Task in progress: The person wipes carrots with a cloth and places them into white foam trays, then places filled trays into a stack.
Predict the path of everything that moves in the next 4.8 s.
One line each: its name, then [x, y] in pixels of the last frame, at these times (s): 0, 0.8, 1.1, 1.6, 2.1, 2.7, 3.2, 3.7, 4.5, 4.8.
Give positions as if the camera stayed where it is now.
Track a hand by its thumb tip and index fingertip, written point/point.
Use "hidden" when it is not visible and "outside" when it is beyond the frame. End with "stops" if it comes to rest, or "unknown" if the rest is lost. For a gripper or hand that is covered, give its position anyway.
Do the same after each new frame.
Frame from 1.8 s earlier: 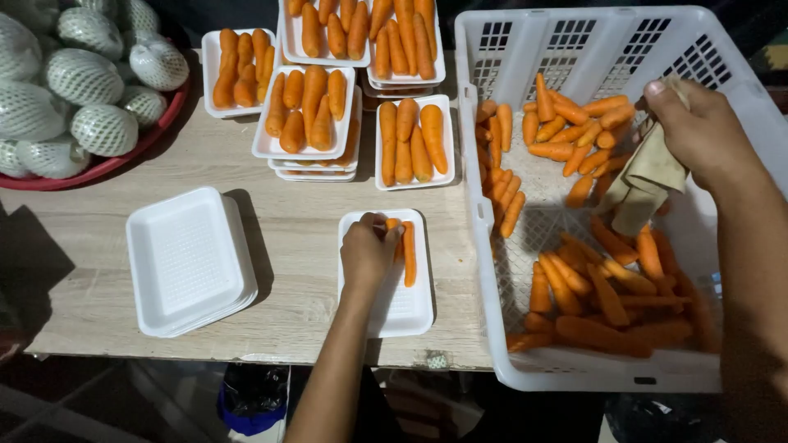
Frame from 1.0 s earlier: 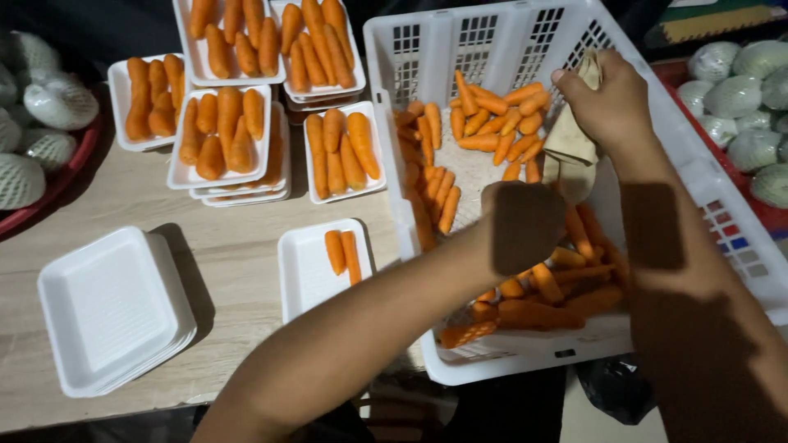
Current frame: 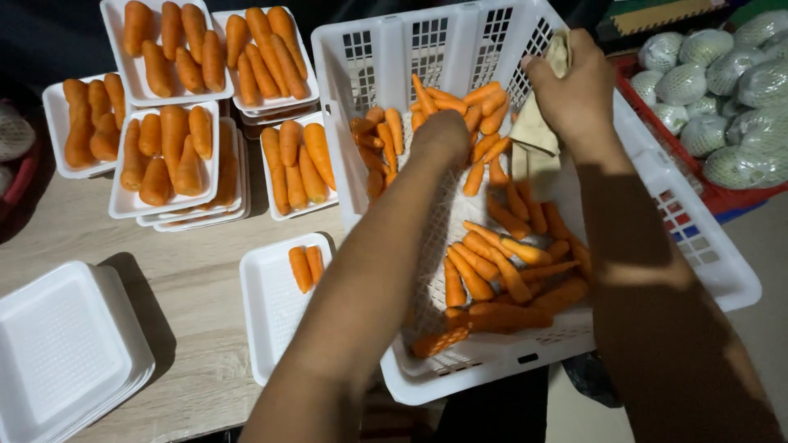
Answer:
beige cloth: [537, 123] [532, 144] [552, 140] [519, 132] [509, 144] [536, 124] [528, 135] [513, 131] [484, 149] [509, 144]
long slender carrot: hidden [529, 91] [548, 101] [502, 62] [491, 97] [536, 77] [514, 94] [482, 51] [478, 114] [500, 116]
left hand: [458, 155]/[490, 98] [527, 92]/[537, 116] [535, 109]/[521, 131] [495, 88]/[488, 90] [505, 116]/[502, 101] [494, 116]/[517, 108] [513, 116]/[515, 89] [458, 30]/[460, 42] [482, 53]/[501, 60] [508, 64]/[500, 92]
right hand: [527, 58]/[553, 62] [548, 55]/[536, 49] [591, 50]/[575, 64] [553, 42]/[546, 44] [518, 64]/[527, 36] [590, 32]/[579, 55] [539, 53]/[546, 38] [527, 45]/[524, 67] [489, 63]/[492, 28] [526, 52]/[514, 60]

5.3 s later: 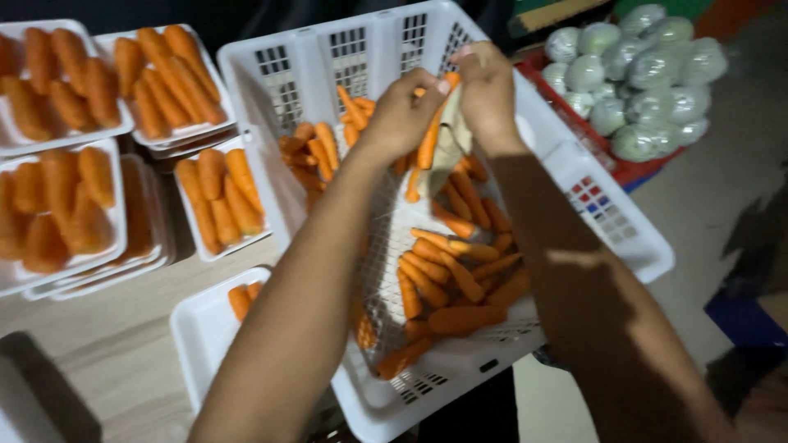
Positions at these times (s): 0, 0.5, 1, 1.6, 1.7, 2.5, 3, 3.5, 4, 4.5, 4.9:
beige cloth: [451, 138] [440, 146] [442, 143] [440, 144] [442, 144] [436, 149] [462, 133] [462, 127] [460, 121] [463, 125] [465, 128]
long slender carrot: [433, 127] [416, 108] [430, 99] [426, 101] [434, 99] [421, 58] [437, 81] [444, 86] [445, 77] [381, 24] [222, 103]
left hand: [446, 83]/[442, 96] [436, 107]/[426, 108] [440, 109]/[445, 82] [437, 103]/[434, 100] [440, 107]/[449, 92] [417, 54]/[402, 24] [432, 79]/[417, 77] [431, 75]/[414, 85] [418, 55]/[433, 108] [359, 7]/[402, 42] [184, 127]/[223, 113]
right hand: [466, 53]/[456, 62] [441, 55]/[437, 70] [459, 64]/[446, 71] [447, 54]/[440, 76] [454, 53]/[444, 73] [442, 54]/[446, 84] [483, 40]/[482, 65] [481, 34]/[480, 61] [494, 24]/[486, 49] [489, 30]/[489, 56] [485, 34]/[481, 58]

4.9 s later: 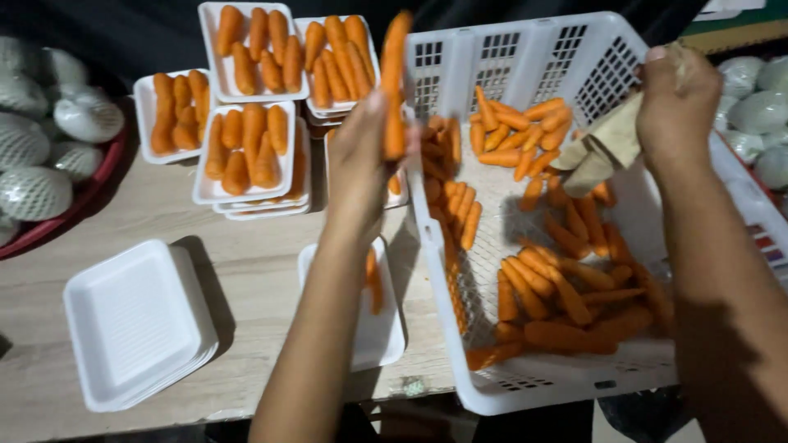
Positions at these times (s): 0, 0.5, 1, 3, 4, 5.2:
beige cloth: [606, 145] [612, 150] [610, 144] [603, 146] [576, 150] [577, 158]
long slender carrot: [394, 84] [332, 286] [345, 291] [346, 272] stops
short thick carrot: [534, 261] [534, 261] [534, 261] hidden [555, 97] [567, 97]
medium tapered carrot: [543, 252] [543, 252] [543, 252] [552, 264] [551, 134] [578, 103]
left hand: [380, 97]/[402, 91] [329, 294]/[330, 272] [337, 295]/[354, 283] [565, 230]/[566, 229] [568, 107]/[570, 113] [586, 107]/[585, 93]
right hand: [659, 51]/[646, 75] [664, 57]/[660, 61] [659, 56]/[646, 77] [623, 60]/[632, 73] [591, 72]/[588, 82] [611, 68]/[589, 84]

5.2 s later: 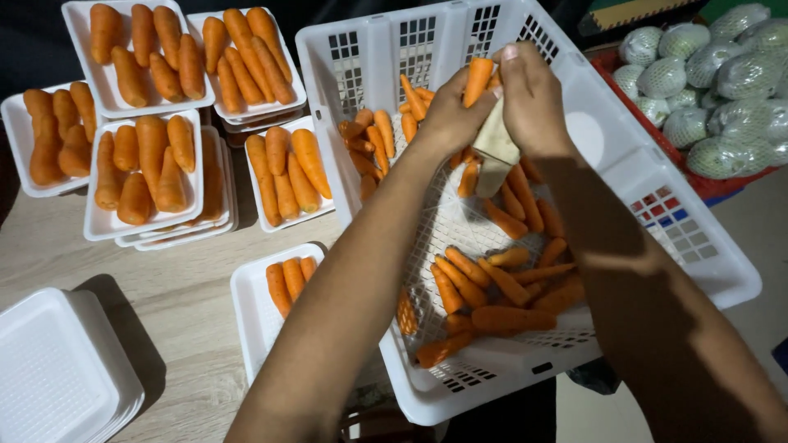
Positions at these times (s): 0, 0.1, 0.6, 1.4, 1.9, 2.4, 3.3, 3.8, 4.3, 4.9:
beige cloth: [496, 141] [499, 146] [498, 139] [512, 129] [530, 120] [514, 132] [517, 125] [507, 130] [509, 139] [505, 141]
short thick carrot: [478, 81] [488, 85] [492, 83] [470, 78] [483, 84] [481, 91] [494, 85] [481, 75] [488, 81] [494, 72]
medium tapered carrot: [492, 86] [504, 87] [521, 81] [493, 111] [523, 92] [512, 91] [536, 69] [528, 71] [511, 87] [524, 77]
left hand: [498, 89]/[497, 75] [505, 95]/[501, 74] [500, 96]/[511, 67] [514, 82]/[496, 100] [514, 107]/[511, 91] [502, 113]/[492, 82] [520, 99]/[515, 74] [519, 87]/[508, 82] [517, 98]/[511, 76] [524, 88]/[527, 69]
right hand: [514, 49]/[498, 67] [522, 47]/[515, 76] [532, 40]/[503, 75] [520, 37]/[522, 59] [593, 29]/[565, 49] [540, 38]/[535, 50] [583, 12]/[551, 46] [563, 15]/[534, 48] [533, 32]/[517, 64] [536, 36]/[526, 60]

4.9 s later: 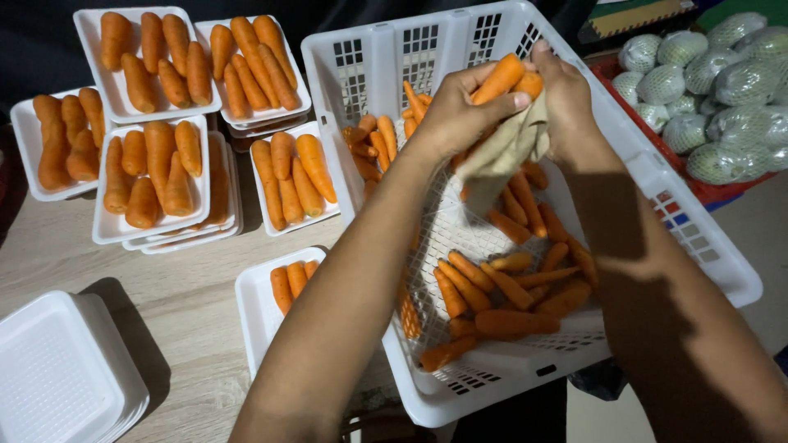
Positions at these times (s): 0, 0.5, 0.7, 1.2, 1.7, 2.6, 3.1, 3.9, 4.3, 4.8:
beige cloth: [507, 148] [515, 139] [537, 125] [540, 117] [524, 146] [523, 132] [508, 158] [510, 162] [523, 168] [527, 169]
short thick carrot: [497, 80] [493, 85] [505, 83] [492, 85] [466, 62] [461, 63] [484, 80] [472, 62] [401, 38] [212, 262]
medium tapered carrot: [527, 85] [519, 91] [533, 91] [518, 97] [504, 78] [494, 74] [505, 87] [500, 73] [451, 35] [268, 261]
left hand: [527, 96]/[530, 77] [524, 102]/[522, 86] [529, 104]/[537, 73] [530, 105]/[520, 88] [489, 83]/[492, 46] [503, 80]/[485, 56] [510, 104]/[508, 74] [501, 71]/[494, 45] [438, 22]/[432, 38] [258, 242]/[247, 249]
right hand: [538, 45]/[528, 68] [568, 33]/[542, 56] [610, 36]/[573, 56] [627, 24]/[592, 42] [551, 34]/[522, 66] [560, 25]/[532, 47] [525, 46]/[517, 90] [515, 58]/[494, 95] [504, 80]/[497, 108] [503, 82]/[511, 119]

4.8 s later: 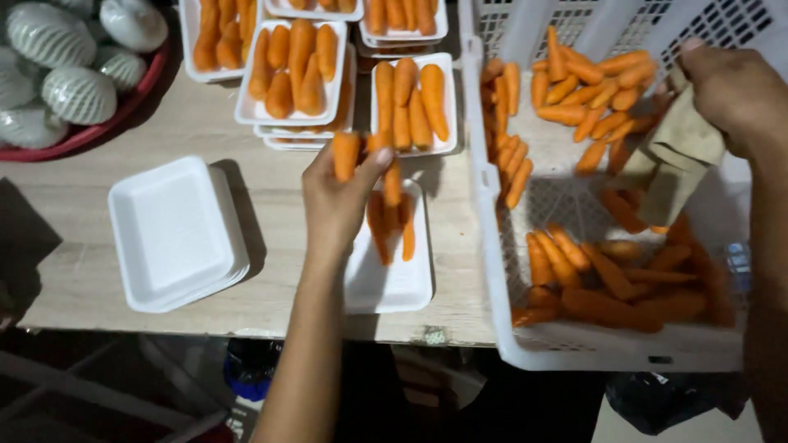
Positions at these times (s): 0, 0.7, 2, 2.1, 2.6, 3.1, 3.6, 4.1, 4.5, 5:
beige cloth: [675, 154] [678, 154] [626, 150] [646, 142] [679, 141] [673, 152] [669, 142] [661, 144] [689, 135] [683, 135]
short thick carrot: [346, 156] [339, 194] [364, 212] stops
medium tapered carrot: [389, 172] hidden hidden hidden [704, 72] [685, 90] [688, 54] [666, 70] [717, 76] [717, 73]
left hand: [387, 151]/[372, 156] [361, 194]/[347, 208] [662, 39]/[668, 75] [675, 46]/[672, 92] [718, 86]/[703, 78] [660, 104]/[696, 82] [677, 74]/[700, 49] [698, 80]/[680, 69] [710, 85]/[718, 71] [708, 83]/[694, 99]
right hand: [688, 43]/[678, 92] [691, 47]/[675, 91] [701, 18]/[661, 26] [722, 18]/[681, 35] [753, 23]/[710, 51] [707, 51]/[687, 71] [705, 44]/[675, 69] [715, 37]/[702, 80] outside/[749, 58] outside/[740, 50]

